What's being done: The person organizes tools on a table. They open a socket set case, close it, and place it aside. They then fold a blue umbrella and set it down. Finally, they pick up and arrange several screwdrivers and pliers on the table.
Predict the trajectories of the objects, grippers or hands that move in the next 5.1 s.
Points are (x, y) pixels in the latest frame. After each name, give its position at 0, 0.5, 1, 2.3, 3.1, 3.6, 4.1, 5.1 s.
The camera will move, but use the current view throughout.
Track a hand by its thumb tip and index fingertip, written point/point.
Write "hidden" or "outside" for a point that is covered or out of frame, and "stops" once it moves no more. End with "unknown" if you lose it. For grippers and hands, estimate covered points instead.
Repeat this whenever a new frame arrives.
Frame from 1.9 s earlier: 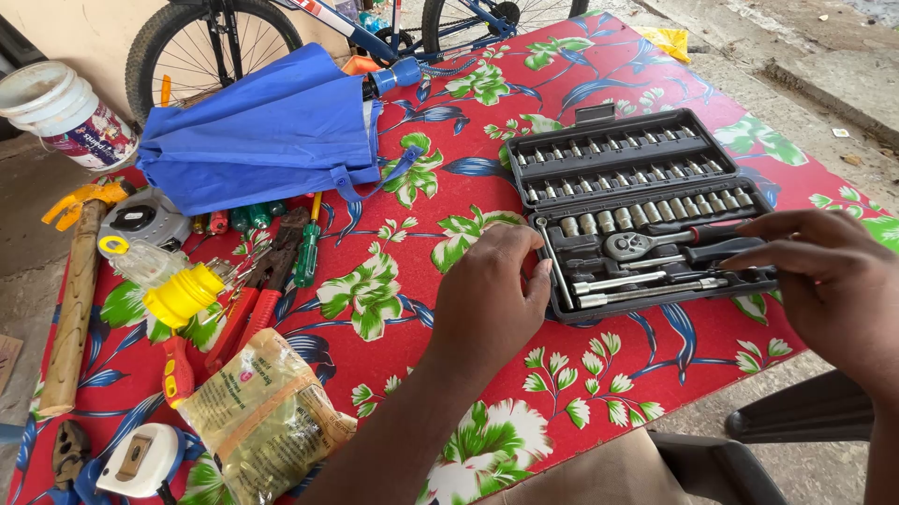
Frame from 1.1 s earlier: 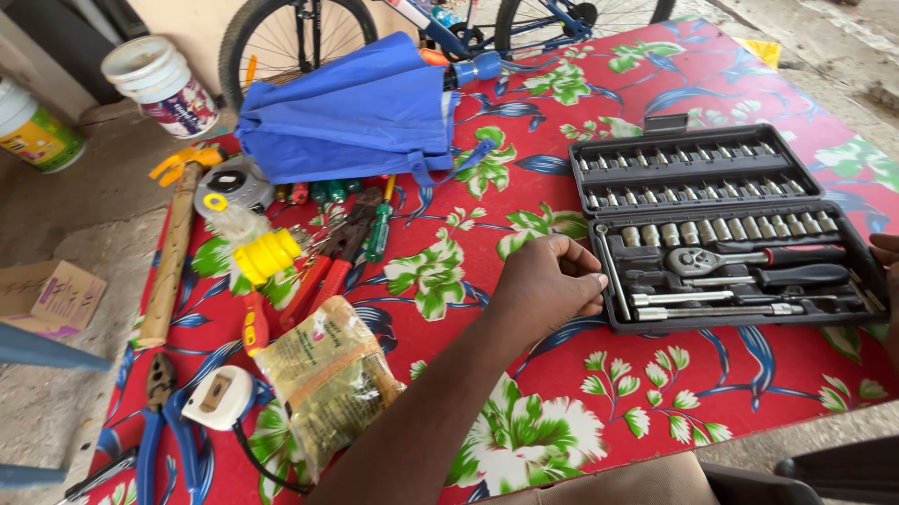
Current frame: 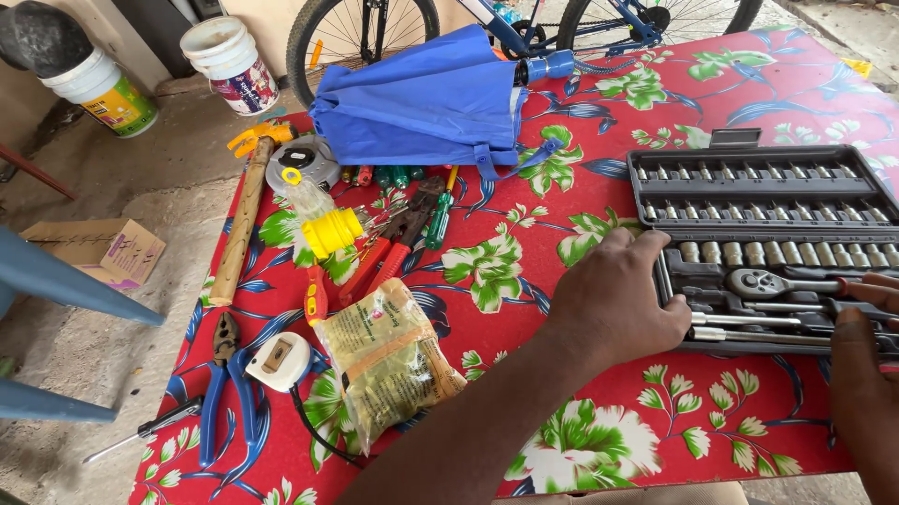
black socket set case: (773, 245) (771, 245) (772, 244) (767, 248) (758, 250) (755, 254) stops
left hand: (681, 305)/(655, 233) (676, 313)/(655, 229) (673, 313)/(654, 236) (671, 300)/(654, 234) (675, 315)/(652, 232) (677, 310)/(649, 231) (673, 267)/(646, 229) (671, 266)/(648, 229)
right hand: (840, 304)/(842, 292) (858, 312)/(861, 303) (855, 309)/(861, 311) (854, 313)/(855, 301) (851, 310)/(851, 303) (844, 311)/(845, 298) (820, 310)/(827, 301) (822, 315)/(833, 303)

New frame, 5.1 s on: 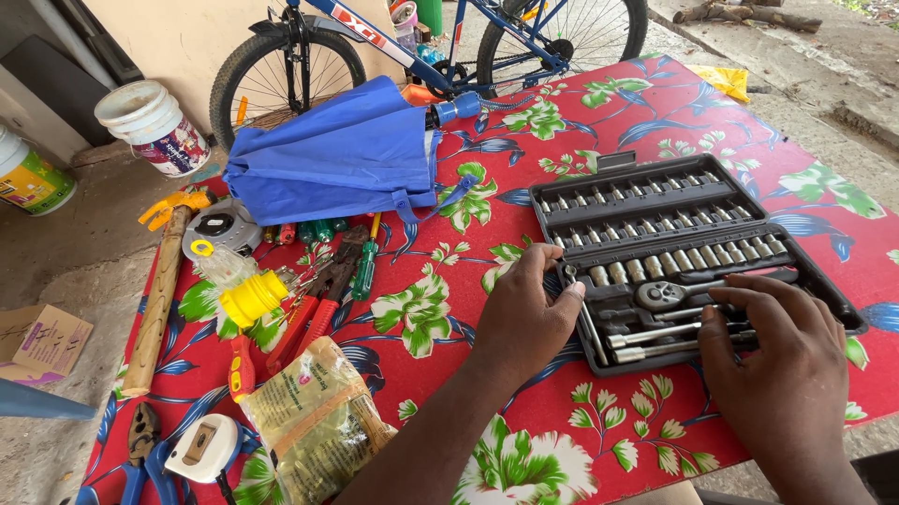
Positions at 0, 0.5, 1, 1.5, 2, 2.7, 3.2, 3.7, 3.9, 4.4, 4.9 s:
small metal socket bit: hidden hidden hidden hidden (489, 143) (579, 209) (714, 248) (665, 297) (666, 295) hidden hidden
left hand: (580, 285)/(558, 252) (570, 281)/(534, 244) (568, 279)/(538, 251) (507, 273)/(477, 262) (505, 283)/(474, 250) (518, 279)/(485, 259) (528, 287)/(531, 265) stops
right hand: (714, 312)/(720, 300) (652, 372)/(666, 329) (667, 339)/(686, 310) (509, 190)/(509, 173) (488, 146)/(497, 137) (588, 209)/(590, 199) (729, 248)/(723, 238) (668, 297)/(684, 295) (675, 296)/(675, 296) (668, 278)/(688, 295) (659, 291)/(687, 315)

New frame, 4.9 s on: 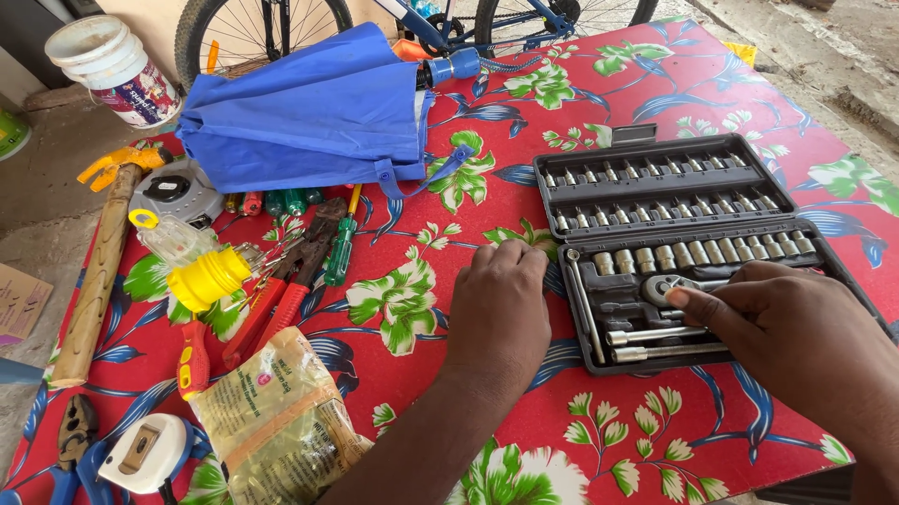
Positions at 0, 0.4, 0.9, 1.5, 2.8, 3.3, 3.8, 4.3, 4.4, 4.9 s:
left hand: (530, 286)/(536, 259) (531, 288)/(537, 261) (531, 289)/(539, 263) (531, 291)/(537, 264) (532, 291)/(537, 260) (554, 284)/(540, 265) (553, 285)/(541, 270) (554, 287)/(542, 269) (553, 287)/(543, 269) (577, 263)/(549, 212)
right hand: (679, 296)/(705, 323) (680, 310)/(739, 349) (671, 314)/(711, 336) (677, 300)/(693, 306) (683, 300)/(711, 318) (658, 345)/(660, 343) (645, 347)/(638, 339) (652, 348)/(650, 340) (658, 346)/(655, 340) (785, 223)/(814, 207)

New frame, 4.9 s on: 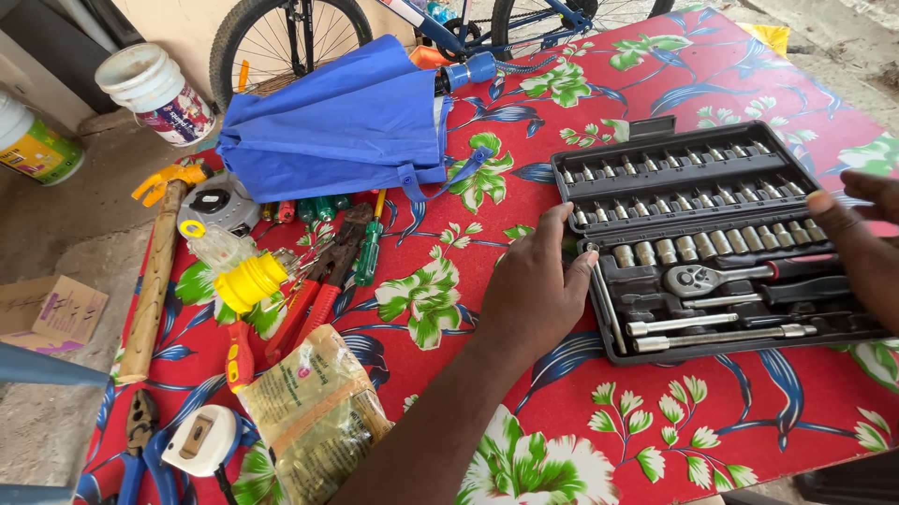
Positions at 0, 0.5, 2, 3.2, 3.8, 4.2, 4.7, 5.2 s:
black socket set case: (709, 234) (698, 237) (671, 237) (707, 263) (687, 276) (681, 279) (680, 281) (727, 269)
left hand: (594, 256)/(564, 207) (577, 253)/(553, 204) (540, 236)/(522, 212) (571, 222)/(555, 236) (635, 364)/(617, 240) (629, 359)/(621, 246) (631, 358)/(618, 244) (647, 342)/(613, 220)
right hand: (813, 207)/(845, 190) (780, 236)/(801, 205) (762, 158)/(765, 172) (853, 229)/(806, 211) (746, 348)/(701, 221) (705, 354)/(706, 221) (683, 357)/(679, 236) (712, 341)/(757, 234)

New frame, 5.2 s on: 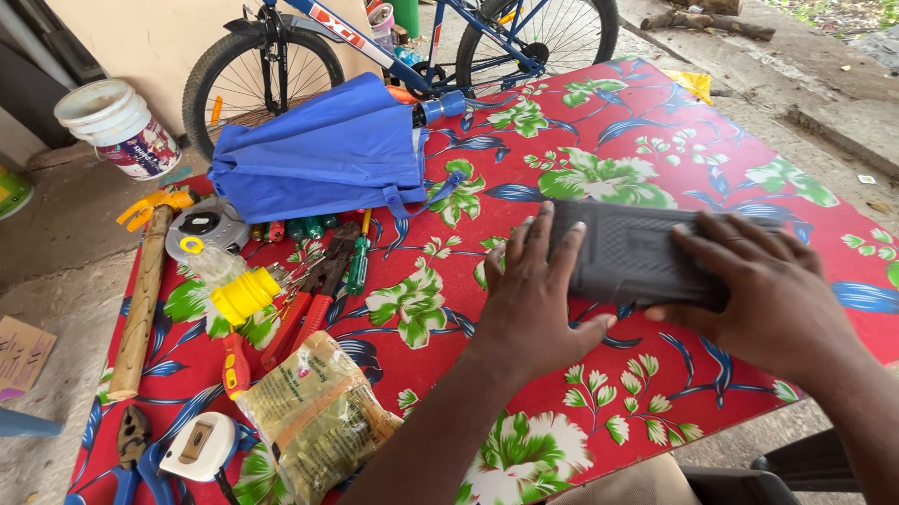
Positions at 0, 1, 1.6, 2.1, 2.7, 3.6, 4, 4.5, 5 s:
black socket set case: (660, 255) (779, 183) hidden hidden (728, 194) stops
blue folding umbrella: (323, 151) (323, 151) (323, 151) (326, 146) (436, 29) (238, 107) (236, 126) (263, 115) (401, 56)
left hand: (605, 323)/(571, 222) (568, 299)/(526, 247) (523, 285)/(476, 250) (511, 272)/(473, 245) (408, 194)/(396, 187) (461, 186)/(464, 174) (468, 189)/(462, 174) (456, 179)/(455, 178) (563, 223)/(563, 226)
right hand: (658, 322)/(684, 231) (696, 245)/(731, 204) (434, 132)/(426, 86) (452, 124)/(447, 96) (564, 123)/(565, 96) (471, 202)/(468, 167) (472, 206)/(479, 151) (484, 227)/(476, 158) (502, 179)/(480, 156)

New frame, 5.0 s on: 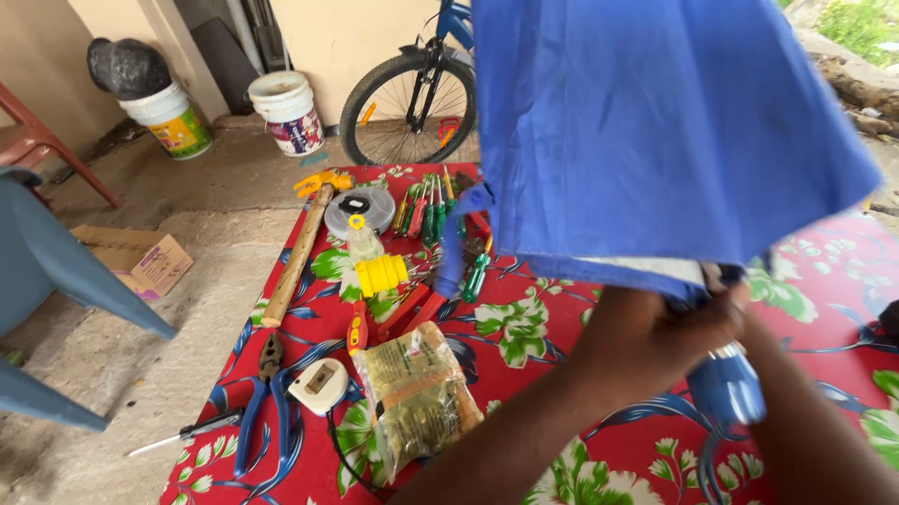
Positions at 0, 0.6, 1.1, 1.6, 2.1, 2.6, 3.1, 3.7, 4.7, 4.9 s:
blue folding umbrella: (660, 140) (807, 205) (762, 186) (723, 170) (671, 182) (674, 168) (672, 169) (730, 247) (756, 271) (739, 271)
left hand: (742, 306)/(735, 308) (823, 435)/(785, 454) (764, 383)/(765, 365) (604, 307)/(604, 292) (559, 279)/(547, 244) (540, 265)/(523, 197) (534, 252)/(538, 236) (608, 281)/(613, 269) (679, 319)/(666, 258) (664, 338)/(677, 290)
right hand: (655, 248)/(637, 222) (636, 246)/(577, 255) (656, 241)/(609, 258) (742, 207)/(718, 197) (757, 231)/(746, 222) (746, 241)/(737, 227) (690, 238)/(698, 204) (708, 275)/(697, 228) (713, 320)/(705, 283) (700, 315)/(692, 280)

